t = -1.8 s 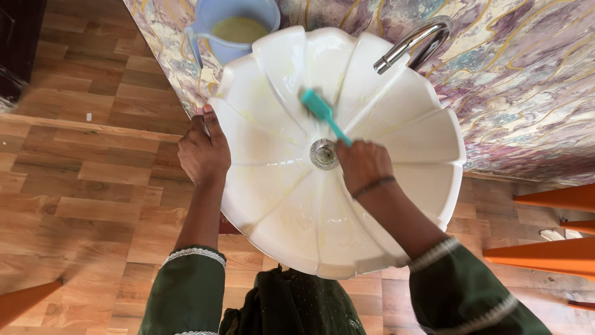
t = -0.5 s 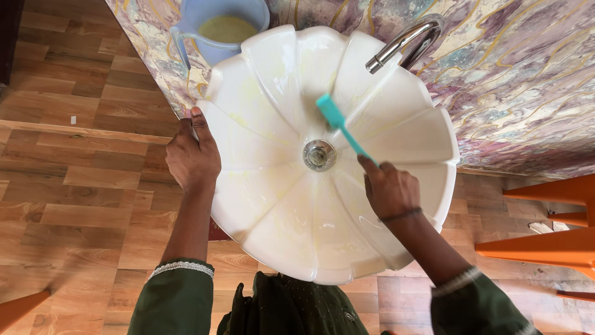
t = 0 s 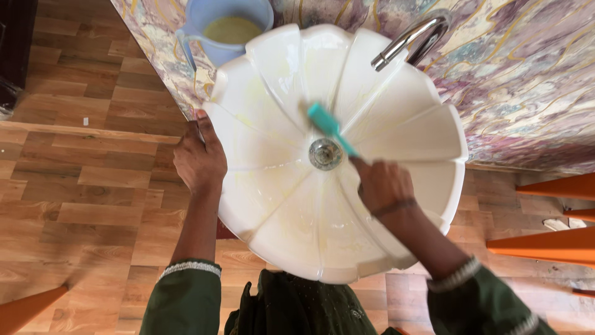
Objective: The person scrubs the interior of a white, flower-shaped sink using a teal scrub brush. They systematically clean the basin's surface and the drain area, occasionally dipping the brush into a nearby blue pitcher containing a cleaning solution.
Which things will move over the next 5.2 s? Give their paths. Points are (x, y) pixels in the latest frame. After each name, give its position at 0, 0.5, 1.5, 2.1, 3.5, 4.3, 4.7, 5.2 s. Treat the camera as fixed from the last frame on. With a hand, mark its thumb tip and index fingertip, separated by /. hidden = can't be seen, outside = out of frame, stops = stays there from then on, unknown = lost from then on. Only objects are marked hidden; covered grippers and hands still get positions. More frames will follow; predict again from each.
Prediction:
teal scrub brush: (335, 133) (336, 148) (333, 138) (333, 145) (325, 111) (329, 135) (323, 114) (331, 155)
right hand: (370, 177)/(355, 157) (361, 191)/(353, 173) (365, 181)/(352, 161) (367, 189)/(354, 168) (348, 148)/(346, 128) (355, 169)/(350, 147) (345, 148)/(343, 131) (355, 173)/(350, 161)

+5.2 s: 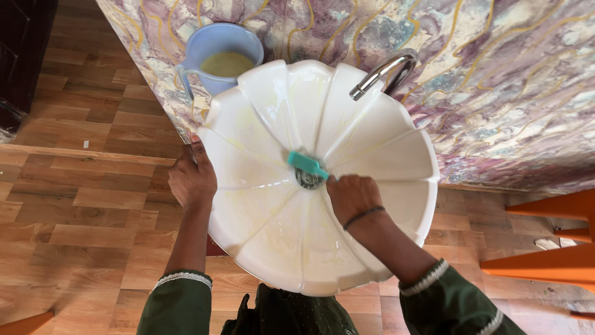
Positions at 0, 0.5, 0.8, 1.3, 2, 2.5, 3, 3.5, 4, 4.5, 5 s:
teal scrub brush: (316, 170) (316, 167) (312, 147) (308, 139) (315, 159) (302, 128) (289, 114) (262, 126) (260, 132) (262, 131) (257, 138)
right hand: (339, 186)/(334, 175) (345, 190)/(335, 173) (335, 172)/(330, 163) (330, 167)/(326, 156) (337, 185)/(333, 174) (324, 162)/(316, 148) (310, 157)/(300, 141) (302, 166)/(283, 149) (302, 177)/(281, 155) (304, 171)/(280, 151) (302, 180)/(280, 158)

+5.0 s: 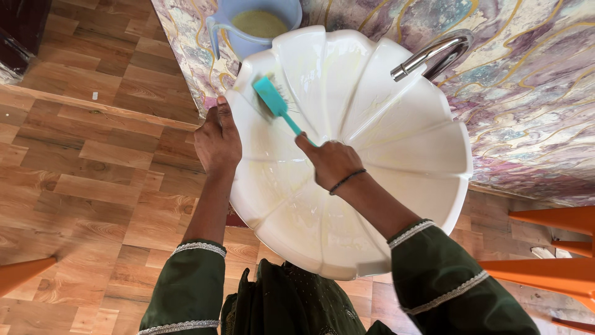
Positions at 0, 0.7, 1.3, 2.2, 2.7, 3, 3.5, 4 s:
teal scrub brush: (284, 114) (306, 149) (325, 152) (336, 98) (336, 83) (354, 126) (347, 149) (339, 141)
left hand: (222, 98)/(227, 109) (215, 98)/(218, 106) (216, 101)/(221, 107) (222, 106)/(224, 115) (220, 105)/(219, 110) (218, 103)/(220, 113) (218, 104)/(221, 120) (219, 106)/(222, 121)
right hand: (325, 163)/(304, 138) (342, 193)/(319, 169) (351, 184)/(335, 168) (353, 139)/(344, 121) (351, 136)/(343, 112) (381, 165)/(366, 142) (377, 187)/(362, 167) (365, 181)/(351, 162)

